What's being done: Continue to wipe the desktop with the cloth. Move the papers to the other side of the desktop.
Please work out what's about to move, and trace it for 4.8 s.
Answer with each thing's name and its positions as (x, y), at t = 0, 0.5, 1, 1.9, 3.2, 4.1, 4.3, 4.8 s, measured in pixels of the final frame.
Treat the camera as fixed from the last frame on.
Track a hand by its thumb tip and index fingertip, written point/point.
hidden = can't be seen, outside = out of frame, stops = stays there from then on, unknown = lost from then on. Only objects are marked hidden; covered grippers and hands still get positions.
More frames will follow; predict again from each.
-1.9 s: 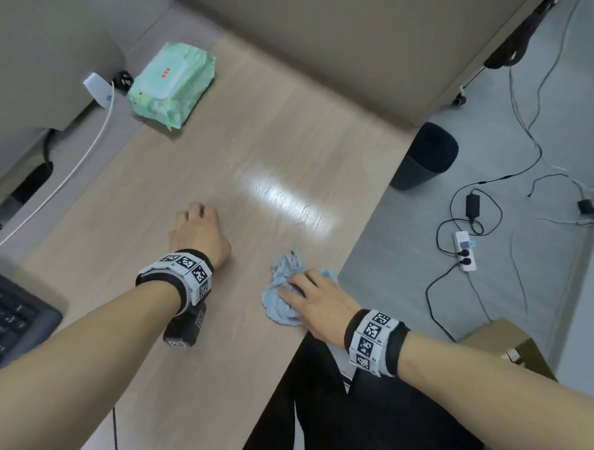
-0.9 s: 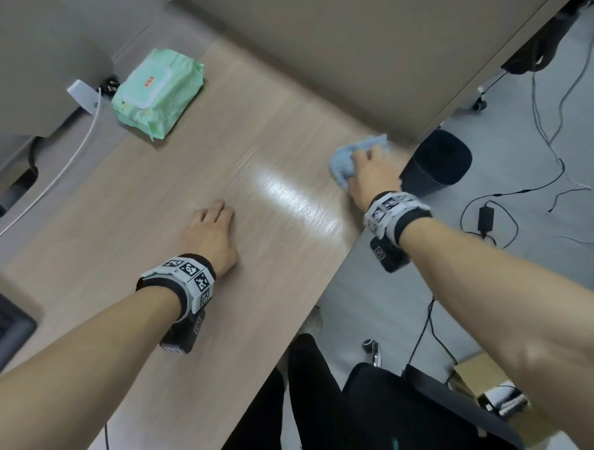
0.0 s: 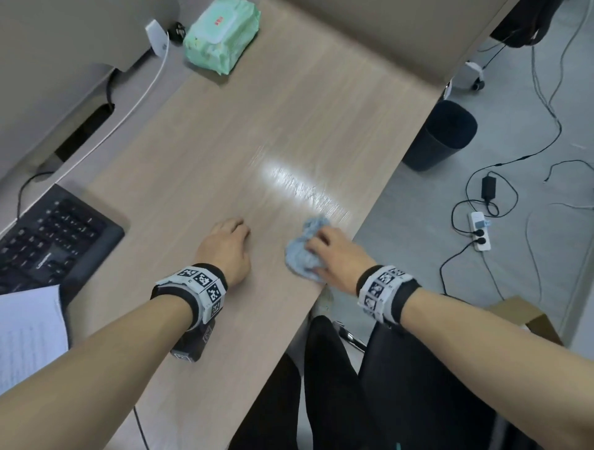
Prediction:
light blue cloth: (305, 251) (267, 220) (157, 307) (197, 305) stops
printed white papers: (28, 336) (28, 336) (28, 336) (50, 327) (213, 132) (198, 93) (208, 103) (277, 85)
left hand: (240, 250)/(247, 227) (213, 243)/(217, 231) (14, 382)/(31, 378) outside (162, 135)/(164, 123) (167, 109)/(168, 93) (170, 114)/(173, 106) (252, 98)/(256, 98)
right hand: (309, 270)/(306, 246) (268, 228)/(269, 204) (148, 328)/(145, 301) (36, 305)/(57, 297) (246, 72)/(235, 69) (245, 39)/(227, 28) (252, 52)/(237, 49) (324, 24)/(324, 26)

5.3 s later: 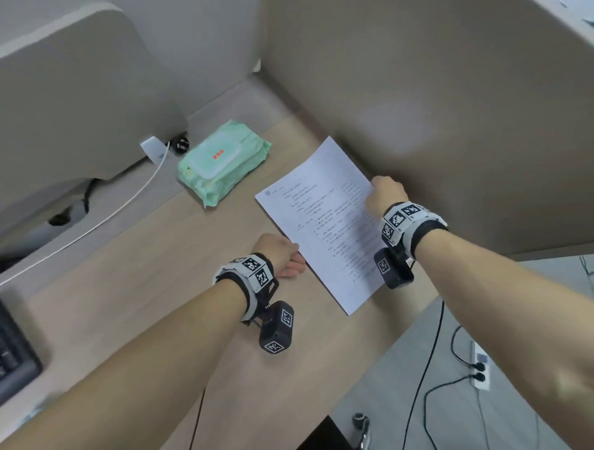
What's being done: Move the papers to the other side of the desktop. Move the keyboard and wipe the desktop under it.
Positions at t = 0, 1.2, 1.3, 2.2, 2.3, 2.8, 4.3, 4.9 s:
light blue cloth: (37, 410) (37, 410) (37, 410) (37, 410) (37, 410) (37, 410) (37, 410) outside
printed white papers: (329, 223) (347, 198) stops
black keyboard: (14, 353) (14, 353) (14, 353) outside outside (87, 290) (205, 181) (139, 243)
left hand: (298, 246)/(297, 251) (172, 286)/(179, 291) (90, 316)/(99, 322) outside outside outside (38, 314)/(53, 318) outside
right hand: (379, 197)/(374, 201) (244, 235)/(246, 225) (193, 255)/(196, 247) outside/(16, 322) outside/(14, 327) (84, 237)/(119, 241) (119, 239)/(133, 220) outside

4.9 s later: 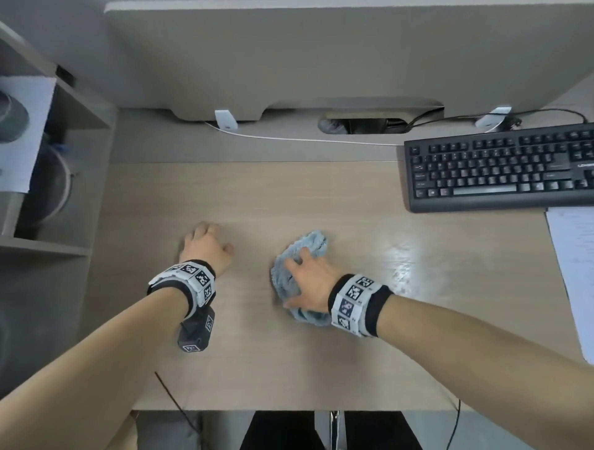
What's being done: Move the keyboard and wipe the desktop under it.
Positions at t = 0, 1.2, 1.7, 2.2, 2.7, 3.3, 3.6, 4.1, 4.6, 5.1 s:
light blue cloth: (297, 276) (267, 175) (199, 150) (191, 155) (226, 202) (356, 135) (355, 207) (396, 261) stops
black keyboard: (506, 169) (506, 169) (506, 169) (506, 169) (506, 169) (506, 169) (506, 169) (506, 169) (557, 161) (526, 160)
left hand: (228, 246)/(217, 229) (195, 236)/(194, 225) (121, 254)/(106, 242) (114, 264)/(103, 239) (133, 249)/(119, 228) (236, 222)/(229, 202) (259, 203)/(252, 190) (398, 197)/(389, 201) (438, 162)/(410, 179) (418, 136)/(386, 155)
right hand: (287, 301)/(292, 267) (265, 209)/(249, 177) (195, 180)/(182, 158) (197, 183)/(174, 165) (243, 221)/(207, 204) (366, 158)/(355, 139) (361, 200)/(352, 184) (485, 209)/(490, 205) outside outside

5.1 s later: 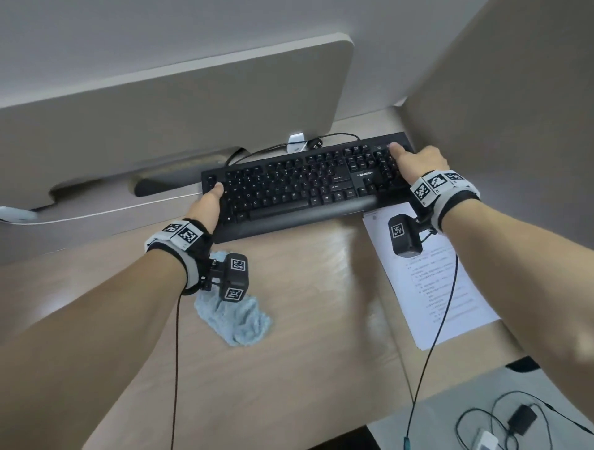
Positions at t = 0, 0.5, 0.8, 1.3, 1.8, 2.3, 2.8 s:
light blue cloth: (231, 311) (231, 311) (231, 311) (231, 311) (231, 311) (224, 298) (46, 398)
black keyboard: (308, 187) (187, 214) (82, 259) (47, 266) (38, 267) (26, 274) (26, 274)
left hand: (218, 183)/(216, 200) (46, 231)/(51, 252) outside outside outside outside outside
right hand: (393, 146)/(416, 160) (256, 166)/(296, 176) (149, 208)/(191, 217) (111, 224)/(153, 231) (119, 234)/(158, 225) (197, 301)/(219, 267) (37, 361)/(54, 347)

